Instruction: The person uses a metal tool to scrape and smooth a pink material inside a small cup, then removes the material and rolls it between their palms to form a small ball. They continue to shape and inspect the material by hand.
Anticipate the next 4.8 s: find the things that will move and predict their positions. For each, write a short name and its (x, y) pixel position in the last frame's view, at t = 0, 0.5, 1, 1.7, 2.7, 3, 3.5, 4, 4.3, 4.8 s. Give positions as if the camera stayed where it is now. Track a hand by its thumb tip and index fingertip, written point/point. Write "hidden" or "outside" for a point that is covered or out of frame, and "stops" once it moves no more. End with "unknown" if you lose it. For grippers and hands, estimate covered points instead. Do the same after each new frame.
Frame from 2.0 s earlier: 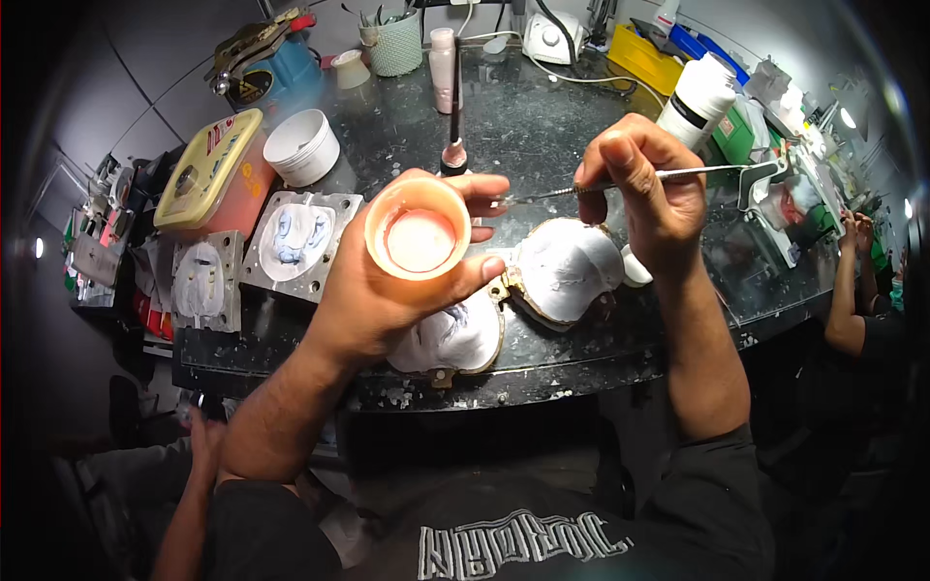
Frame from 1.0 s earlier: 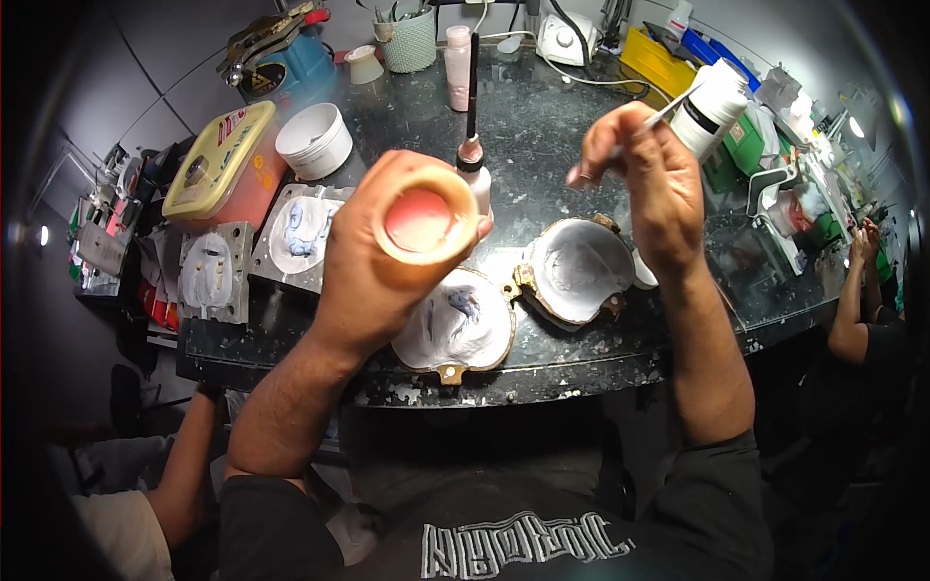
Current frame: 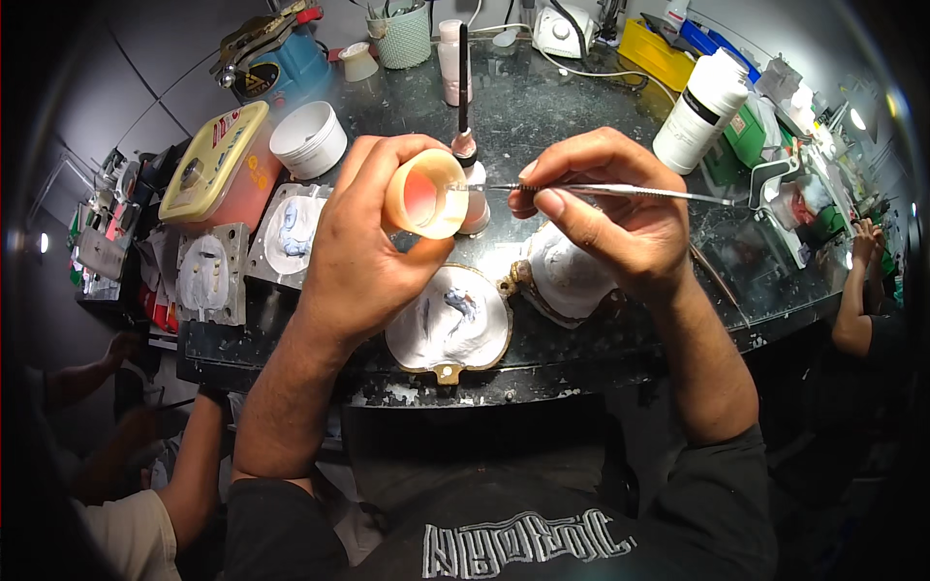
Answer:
small orange rubber mixing cup: (426, 195) (410, 201) (416, 206) (410, 200) (396, 206) (400, 197) (609, 7) outside (450, 17) (410, 55)
thin metal dental spatula: (593, 189) (612, 193) (590, 219) (563, 221) (541, 236) (551, 238) (679, 124) (634, 113) (627, 78) (587, 69)
lump of pink acrylic dough: (418, 196) (402, 200) (408, 206) (406, 198) (388, 209) (392, 193) hidden hidden hidden hidden
left hand: (462, 213)/(444, 162) (455, 208)/(415, 150) (432, 204)/(422, 178) (449, 228)/(435, 195) (447, 266)/(437, 216) (451, 270)/(442, 199) (617, 61)/(573, 38) (462, 9)/outside (470, 46)/(457, 16) (401, 27)/(413, 50)
right hand: (545, 208)/(535, 171) (561, 213)/(553, 180) (541, 237)/(528, 210) (529, 232)/(513, 215) (503, 246)/(493, 221) (508, 242)/(504, 217) (644, 90)/(641, 77) (604, 97)/(602, 100) (608, 84)/(600, 92) (614, 60)/(586, 61)

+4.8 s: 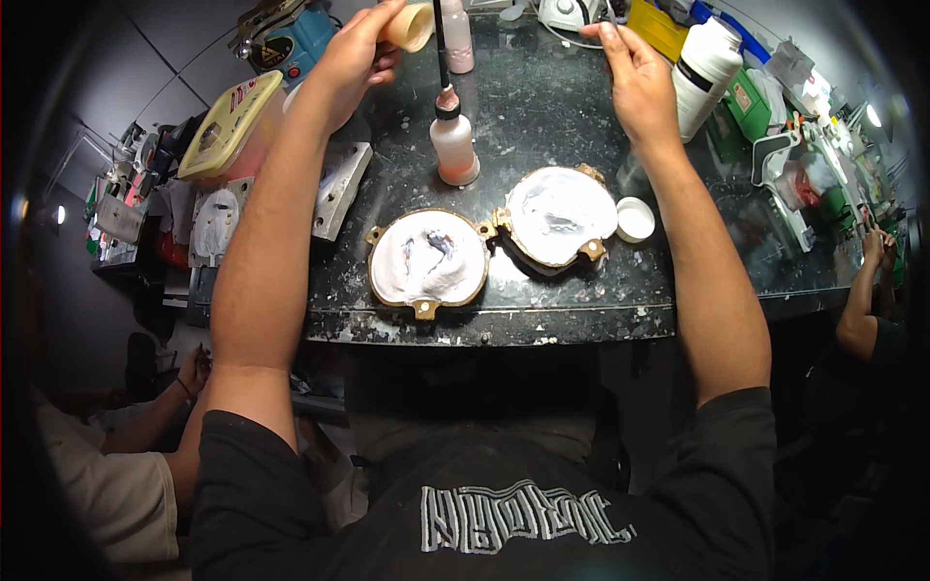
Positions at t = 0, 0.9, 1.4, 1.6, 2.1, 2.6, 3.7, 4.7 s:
small orange rubber mixing cup: (410, 28) (465, 20) (461, 15) (459, 10) (458, 16) (462, 13) (478, 6) hidden
lump of pink acrylic dough: hidden (458, 19) (455, 11) (452, 7) (455, 14) hidden (478, 4) hidden
left hand: (399, 3)/(413, 24) outside/(480, 7) outside/(477, 6) outside outside/(477, 2) outside outside unknown
right hand: (603, 29)/(579, 31) (535, 36)/(536, 23) (533, 37)/(535, 32) (535, 37)/(531, 33) (533, 37)/(531, 32) (545, 32)/(544, 33) (554, 27)/(553, 27) (548, 30)/(545, 32)

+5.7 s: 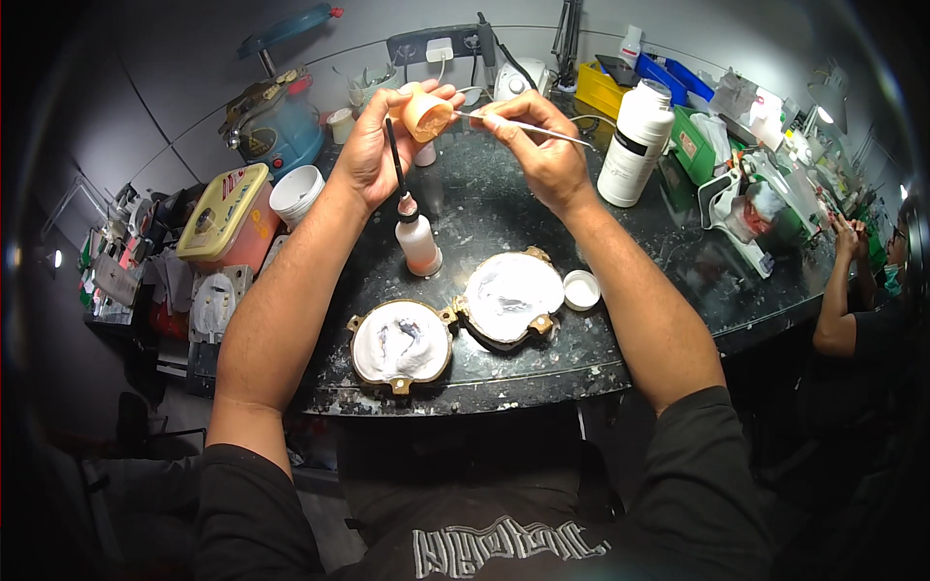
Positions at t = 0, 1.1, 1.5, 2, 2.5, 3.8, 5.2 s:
thin metal dental spatula: (520, 125) (520, 129) (507, 140) (512, 131) (518, 126) (509, 131) (507, 130)
left hand: (407, 92)/(435, 87) (405, 92)/(443, 88) (406, 97)/(448, 90) (395, 93)/(432, 82) (407, 95)/(439, 80) (391, 88)/(437, 70) (398, 86)/(432, 64)
right hand: (489, 125)/(490, 124) (487, 128)/(485, 130) (477, 135)/(478, 140) (489, 127)/(485, 130) (488, 129)/(485, 126) (484, 132)/(480, 131) (487, 124)/(483, 122)

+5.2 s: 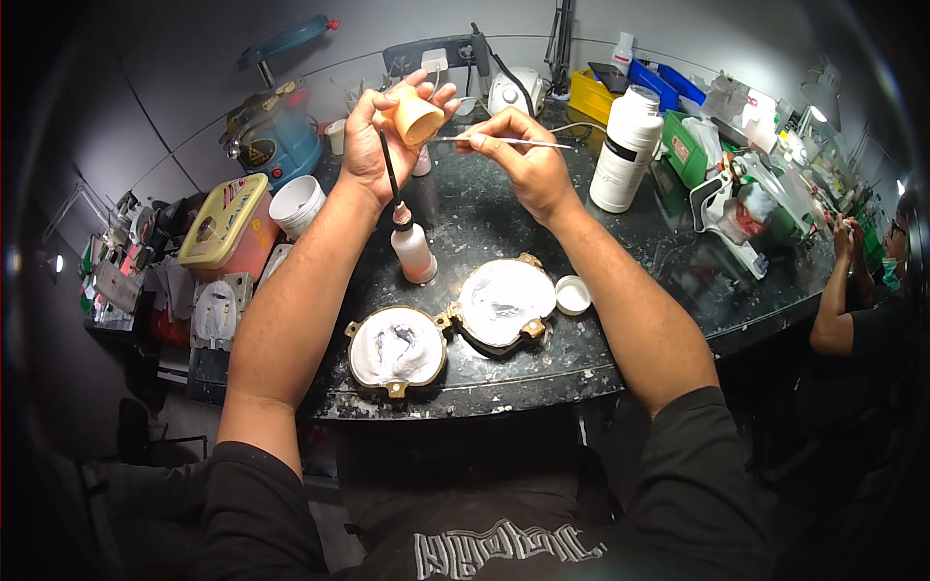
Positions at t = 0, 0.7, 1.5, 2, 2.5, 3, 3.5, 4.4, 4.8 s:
small orange rubber mixing cup: (416, 119) (415, 116) (377, 145) (410, 198) (423, 181) stops
thin metal dental spatula: (500, 139) (501, 143) (457, 206) (491, 166) (455, 156) (444, 134) (389, 152) (510, 86) (511, 98)
lump of pink acrylic dough: hidden (429, 137) (443, 238) (466, 169) (419, 149) (345, 129) (340, 150) (362, 121) (387, 129)
left hand: (393, 98)/(427, 76) (382, 95)/(431, 69) (364, 133)/(386, 145) (412, 212)/(415, 184) (389, 142)/(405, 134) (330, 133)/(349, 129) (318, 159)/(338, 148) (345, 125)/(357, 121) (371, 131)/(384, 129)
right hand: (480, 134)/(476, 132) (475, 139)/(472, 139) (451, 248)/(451, 213) (466, 191)/(463, 159) (420, 170)/(421, 132) (423, 148)/(426, 141) (380, 167)/(397, 162) (509, 124)/(493, 112) (509, 110)/(483, 117)

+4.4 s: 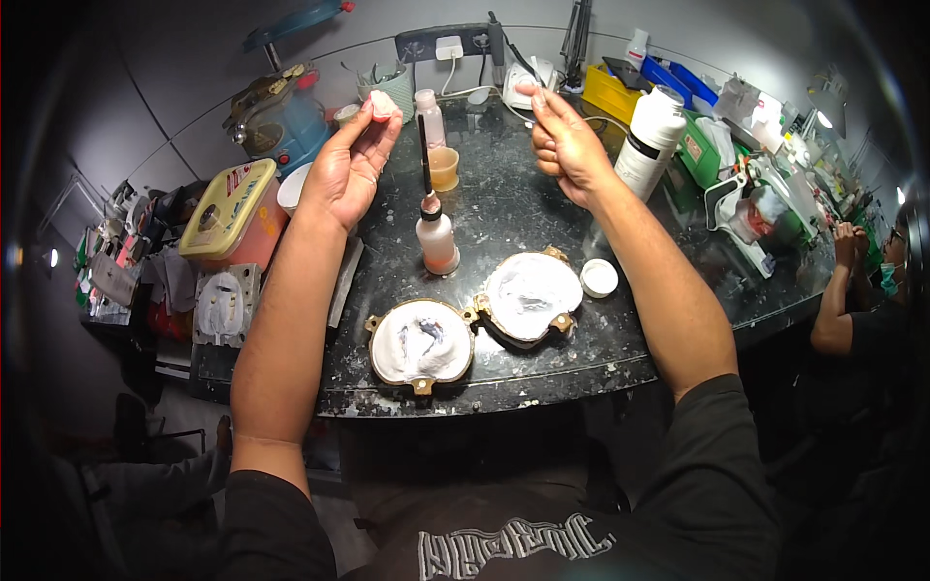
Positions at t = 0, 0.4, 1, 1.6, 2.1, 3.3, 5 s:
thin metal dental spatula: (535, 78) (538, 91) (538, 136) (535, 144) (532, 141) (494, 163) hidden
lump of pink acrylic dough: (382, 106) (409, 116) (432, 129) (432, 128) (433, 129) (441, 132) (453, 155)
left hand: (364, 110)/(376, 106) (393, 117)/(405, 115) (409, 131)/(428, 130) (407, 131)/(428, 131) (409, 132)/(431, 131) (416, 133)/(435, 131) (444, 150)/(458, 147)
right hand: (533, 117)/(516, 103) (535, 102)/(507, 108) (489, 137)/(484, 128) (480, 144)/(478, 134) (484, 141)/(482, 129) (491, 173)/(453, 119) (472, 161)/(474, 148)

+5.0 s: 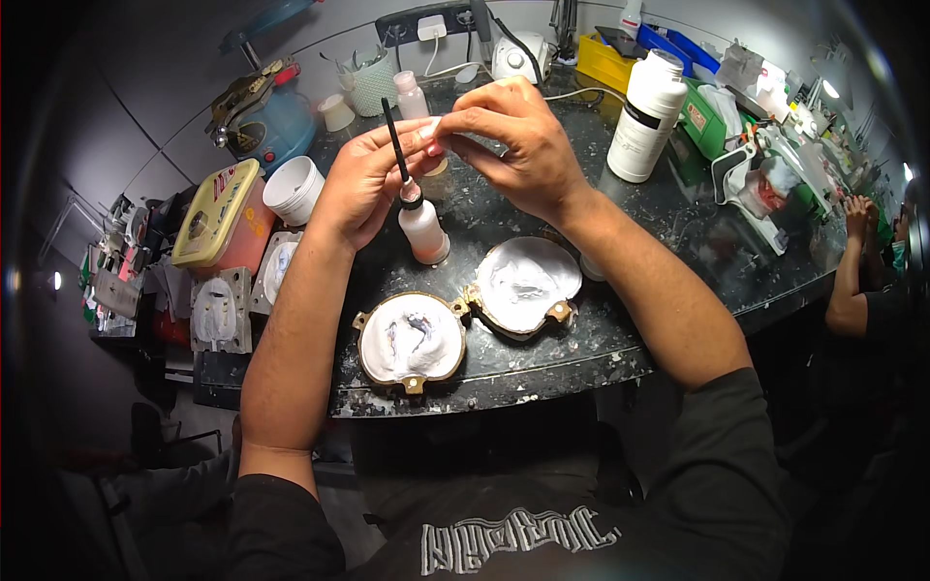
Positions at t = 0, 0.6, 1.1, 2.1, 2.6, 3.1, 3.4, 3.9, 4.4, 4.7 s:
small orange rubber mixing cup: (434, 166) (434, 166) (434, 166) (434, 166) (434, 166) (434, 166) (434, 166) (434, 166) (434, 146) (448, 160)
lump of pink acrylic dough: (432, 137) (431, 138) (436, 130) (433, 129) (448, 131) (503, 103) (504, 107) (492, 114) (493, 103) (486, 112)
plastic bottle with black brush stem: (420, 228) (420, 228) (420, 228) (420, 228) (420, 228) (420, 228) (412, 205) (365, 162) (362, 154) (362, 154)
left hand: (421, 133)/(439, 128) (409, 133)/(434, 126) (415, 126)/(439, 125) (406, 124)/(430, 129) (421, 123)/(448, 127) (394, 232)/(398, 175) (418, 214)/(399, 179) (367, 175)/(352, 149) (449, 167)/(411, 144) (444, 180)/(433, 142)
right hand: (451, 142)/(452, 127) (454, 121)/(451, 113) (437, 164)/(439, 107) (435, 176)/(428, 102) (446, 154)/(445, 103) (494, 114)/(490, 103) (488, 117)/(486, 119) (485, 122)/(476, 124) (489, 111)/(477, 110) (483, 117)/(475, 112)

